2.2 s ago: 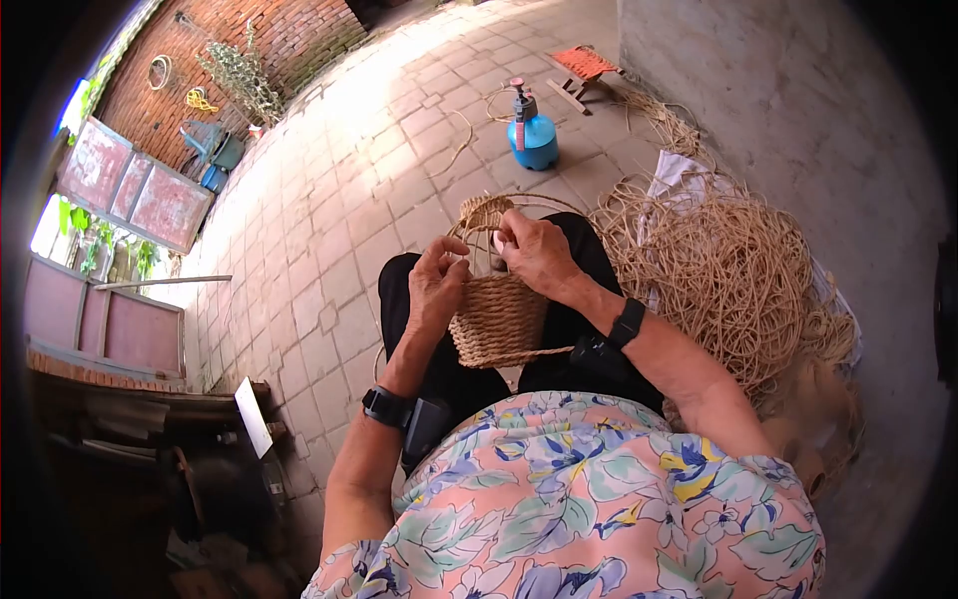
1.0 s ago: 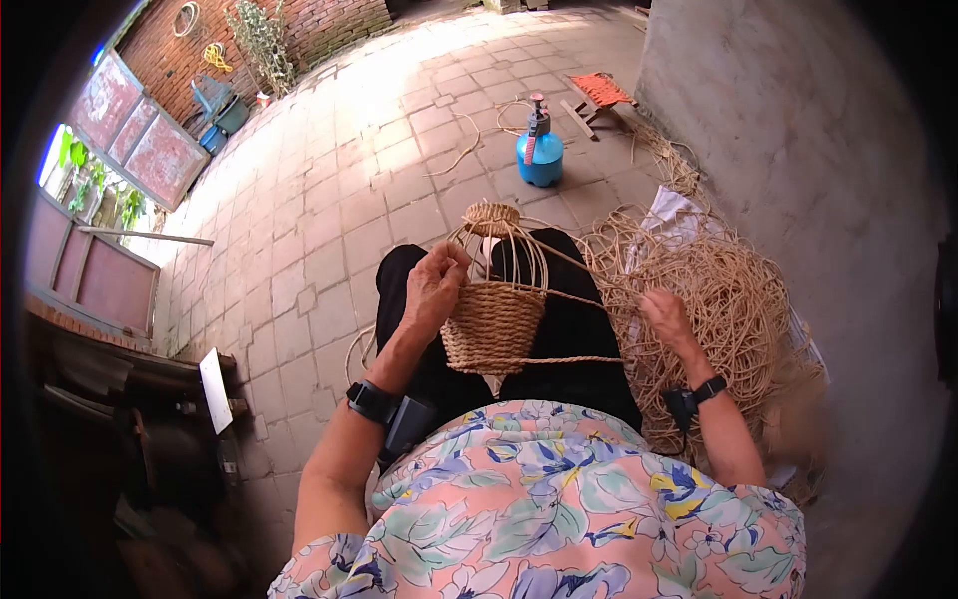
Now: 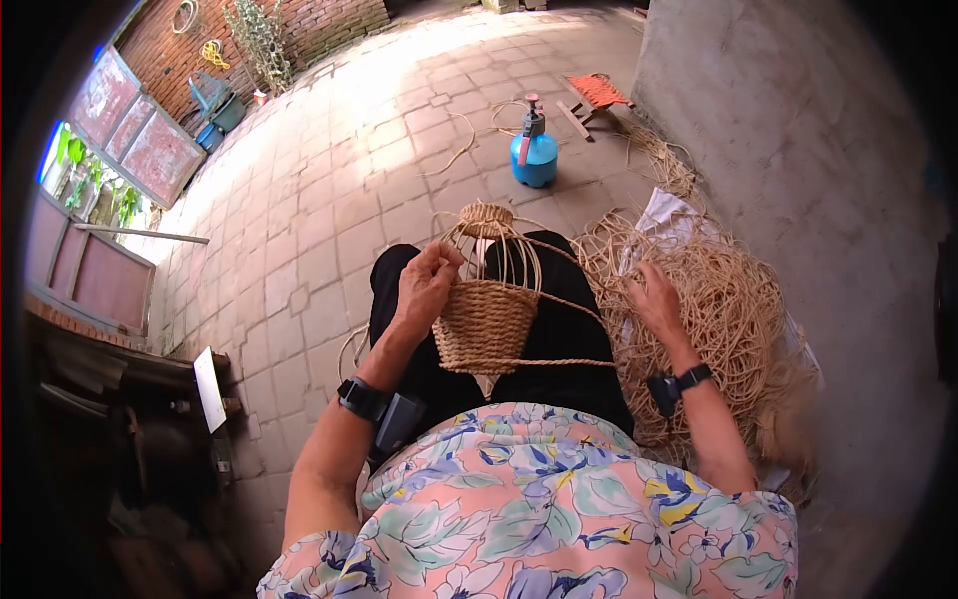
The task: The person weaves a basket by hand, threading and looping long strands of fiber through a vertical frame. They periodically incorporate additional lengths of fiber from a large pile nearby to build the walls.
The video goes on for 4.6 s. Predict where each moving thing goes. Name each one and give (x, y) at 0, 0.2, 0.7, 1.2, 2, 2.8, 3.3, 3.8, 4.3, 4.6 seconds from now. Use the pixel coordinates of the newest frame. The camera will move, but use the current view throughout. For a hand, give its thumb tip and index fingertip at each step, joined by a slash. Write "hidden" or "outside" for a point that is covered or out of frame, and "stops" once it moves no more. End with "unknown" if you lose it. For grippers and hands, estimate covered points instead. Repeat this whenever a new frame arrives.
long twisted fiber strand: (576, 262) (542, 251) (591, 296) (598, 276) (632, 240) (516, 231) (512, 234) (527, 300) (519, 299) (519, 294)
left hand: (453, 265)/(457, 265) (451, 267)/(456, 265) (454, 266)/(459, 263) (459, 263)/(454, 264) (434, 269)/(434, 274) (444, 266)/(442, 269) stops
right hand: (631, 284)/(640, 271) (541, 256)/(550, 256) (658, 316)/(666, 311) (626, 291)/(633, 289) (704, 244)/(709, 233) (500, 276)/(501, 270) (505, 275)/(513, 274) (540, 313)/(550, 306) (534, 307)/(534, 309) (526, 350)/(531, 305)

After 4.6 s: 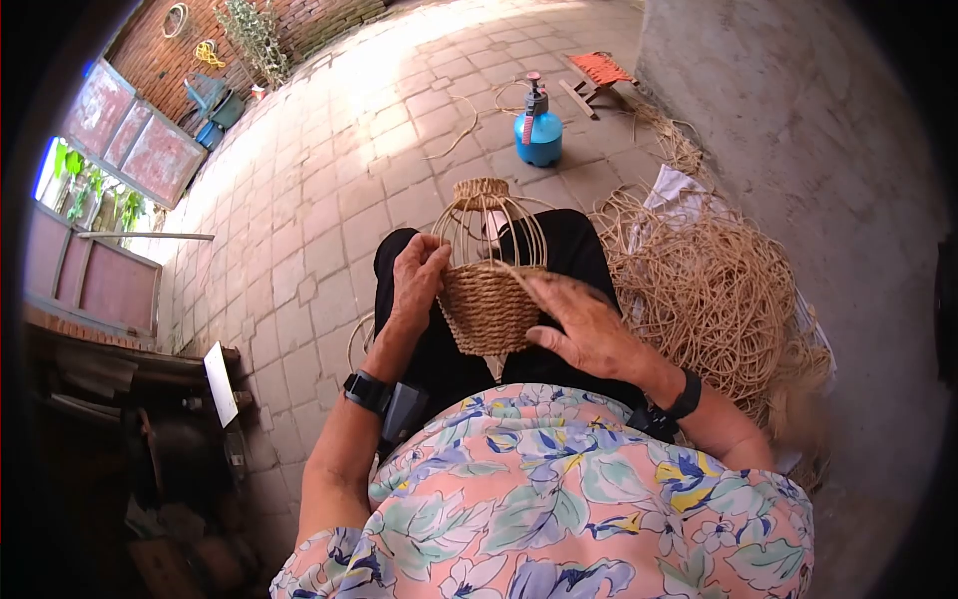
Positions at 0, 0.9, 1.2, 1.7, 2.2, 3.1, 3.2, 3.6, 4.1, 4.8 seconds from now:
long twisted fiber strand: (524, 274) (533, 256) (537, 264) (533, 243) (507, 223) (519, 229) (503, 234) (517, 247) (614, 266) (540, 247)
left hand: (448, 249)/(447, 249) (443, 246)/(444, 248) (442, 243)/(441, 241) (488, 260)/(493, 247) (486, 261)/(491, 247) (493, 251)/(500, 240) (484, 254)/(485, 246) (484, 287)/(481, 271) (494, 286)/(481, 281) (515, 262)/(527, 253)
right hand: (532, 331)/(537, 285) (551, 243)/(530, 255) (552, 255)/(544, 276) (552, 227)/(548, 234) (508, 230)/(513, 225) (531, 227)/(533, 222) (519, 231)/(522, 224) (537, 258)/(544, 243) (684, 277)/(697, 284) (550, 243)/(549, 235)

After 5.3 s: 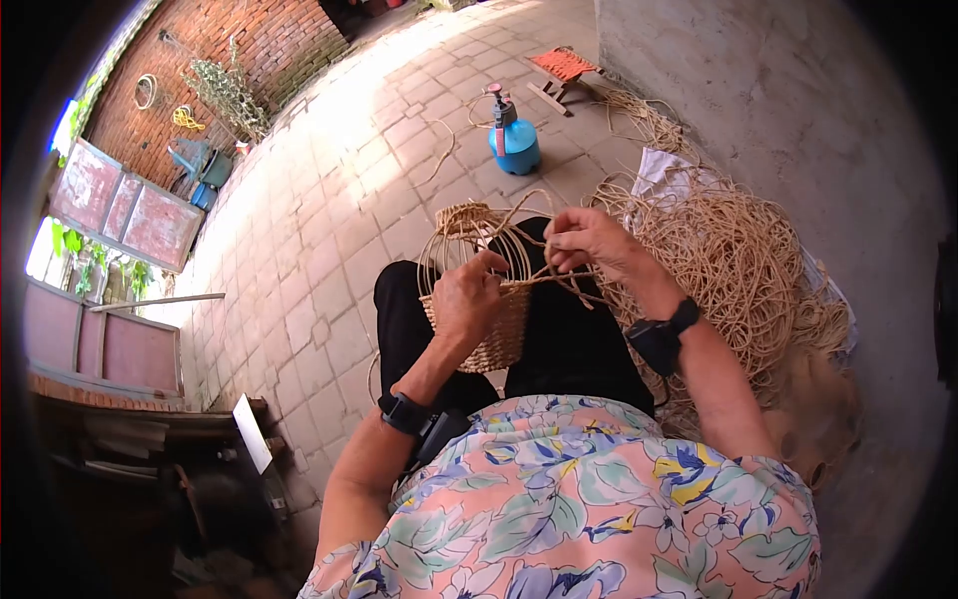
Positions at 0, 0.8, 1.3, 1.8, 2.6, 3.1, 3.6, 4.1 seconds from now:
long twisted fiber strand: (551, 259) (581, 272) (564, 252) (523, 226) (581, 277) (583, 287) (551, 280) (516, 229)
left hand: (489, 279)/(499, 268) (457, 277)/(451, 274) (437, 275)/(429, 279) (440, 287)/(439, 288) (438, 281)/(435, 282) (433, 284)/(427, 284) (450, 279)/(458, 264) (458, 278)/(458, 264)
right hand: (554, 235)/(553, 238) (657, 254)/(653, 253) (655, 268)/(648, 266) (532, 233)/(537, 216) (625, 261)/(628, 255) (720, 290)/(728, 304) (586, 284)/(580, 293) (503, 245)/(501, 246)

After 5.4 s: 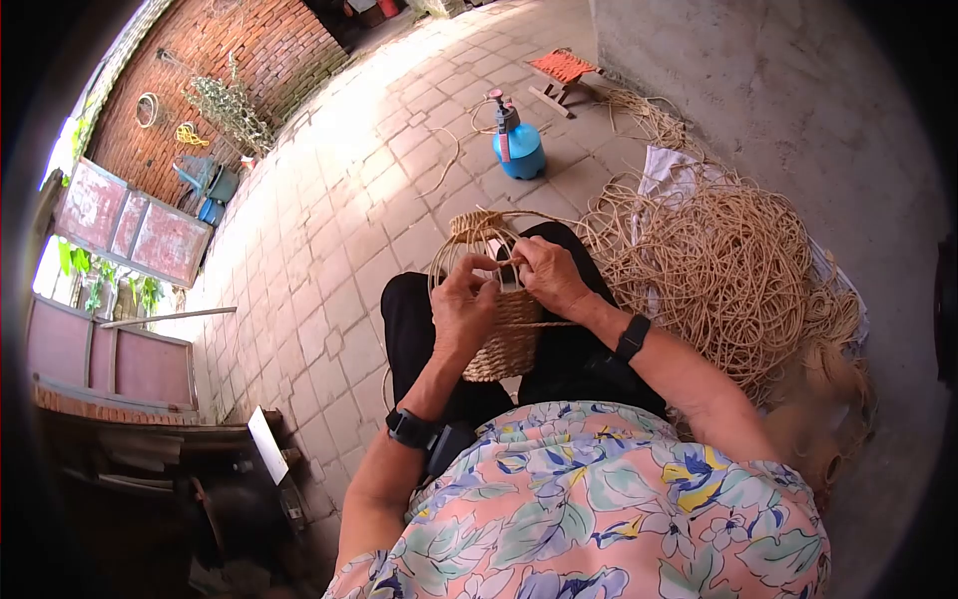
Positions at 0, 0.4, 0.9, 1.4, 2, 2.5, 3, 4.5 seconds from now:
long twisted fiber strand: (509, 261) (516, 270) (571, 263) (525, 251) (523, 255) (503, 271) (488, 265) (564, 269)
left hand: (491, 286)/(491, 269) (469, 288)/(463, 275) (513, 289)/(522, 269) (503, 284)/(508, 262) (461, 286)/(452, 273) (467, 287)/(461, 277) (462, 291)/(452, 284) (461, 292)/(457, 290)
right hand: (520, 264)/(518, 254) (544, 275)/(549, 267) (600, 261)/(602, 266) (528, 267)/(528, 257) (543, 275)/(545, 264) (503, 261)/(505, 265) (491, 269)/(494, 256) (604, 283)/(617, 285)

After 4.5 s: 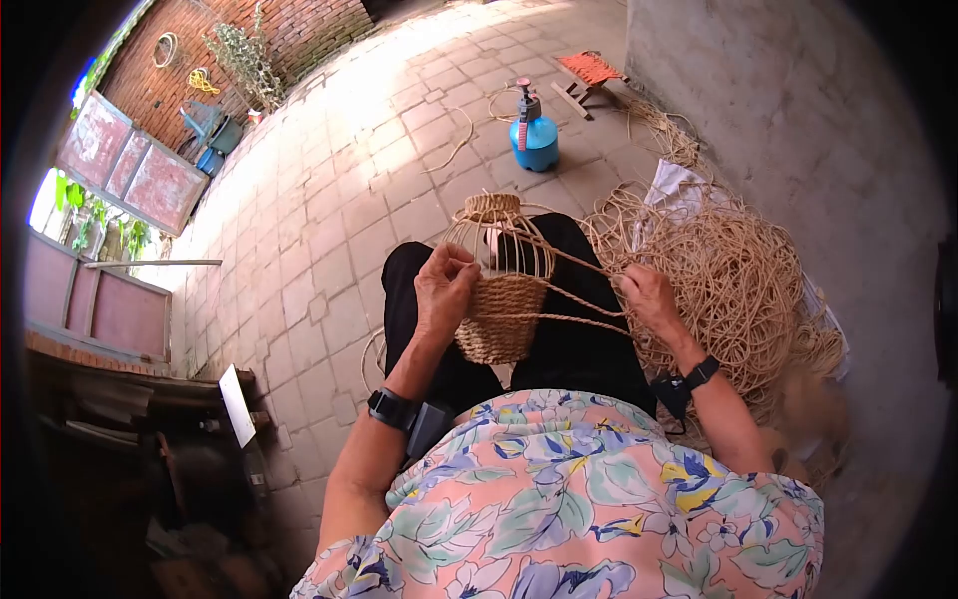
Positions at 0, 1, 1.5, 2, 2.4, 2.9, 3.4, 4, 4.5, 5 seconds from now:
long twisted fiber strand: (576, 261) (558, 249) (586, 294) (560, 274) (547, 279) (547, 275) (542, 236) (491, 178) (518, 288) (529, 253)
left hand: (474, 267)/(470, 264) (471, 265)/(467, 263) (469, 264)/(464, 262) (462, 262)/(456, 256) (458, 262)/(460, 254) (508, 259)/(515, 250) (491, 264)/(494, 252) (490, 278)/(490, 272) (466, 265)/(465, 261) (487, 272)/(479, 274)
right hand: (614, 280)/(626, 283) (578, 253)/(583, 239) (694, 325)/(699, 329) (596, 278)/(599, 282) (569, 284)/(571, 274) (562, 281)/(572, 290) (545, 235)/(547, 229) (494, 147)/(487, 142) (527, 309)/(516, 317) (552, 233)/(543, 239)

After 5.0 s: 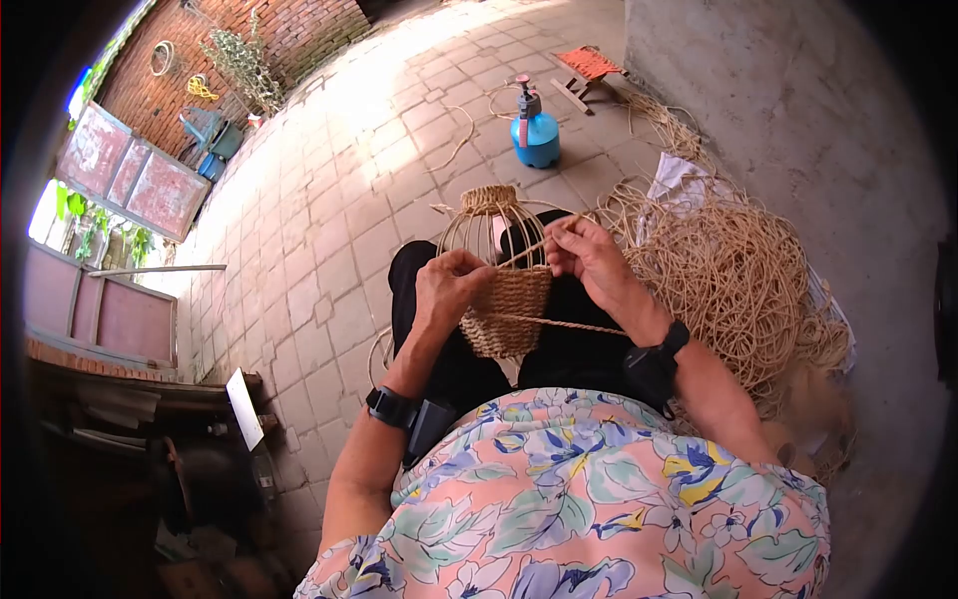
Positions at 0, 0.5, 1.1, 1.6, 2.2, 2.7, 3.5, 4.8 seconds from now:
long twisted fiber strand: (531, 250) (515, 219) (552, 226) (519, 223) (586, 253) (589, 273) (595, 286) (545, 244)
left hand: (489, 270)/(482, 272) (492, 274)/(479, 274) (514, 263)/(523, 251) (481, 255)/(478, 250) (476, 260)/(476, 259) (459, 257)/(454, 255) (464, 253)/(458, 254) (503, 257)/(501, 251)
right hand: (554, 230)/(545, 236) (506, 237)/(505, 236) (568, 239)/(572, 240) (525, 241)/(529, 227) (630, 253)/(634, 242) (639, 267)/(644, 277) (678, 283)/(687, 282) (561, 230)/(547, 239)

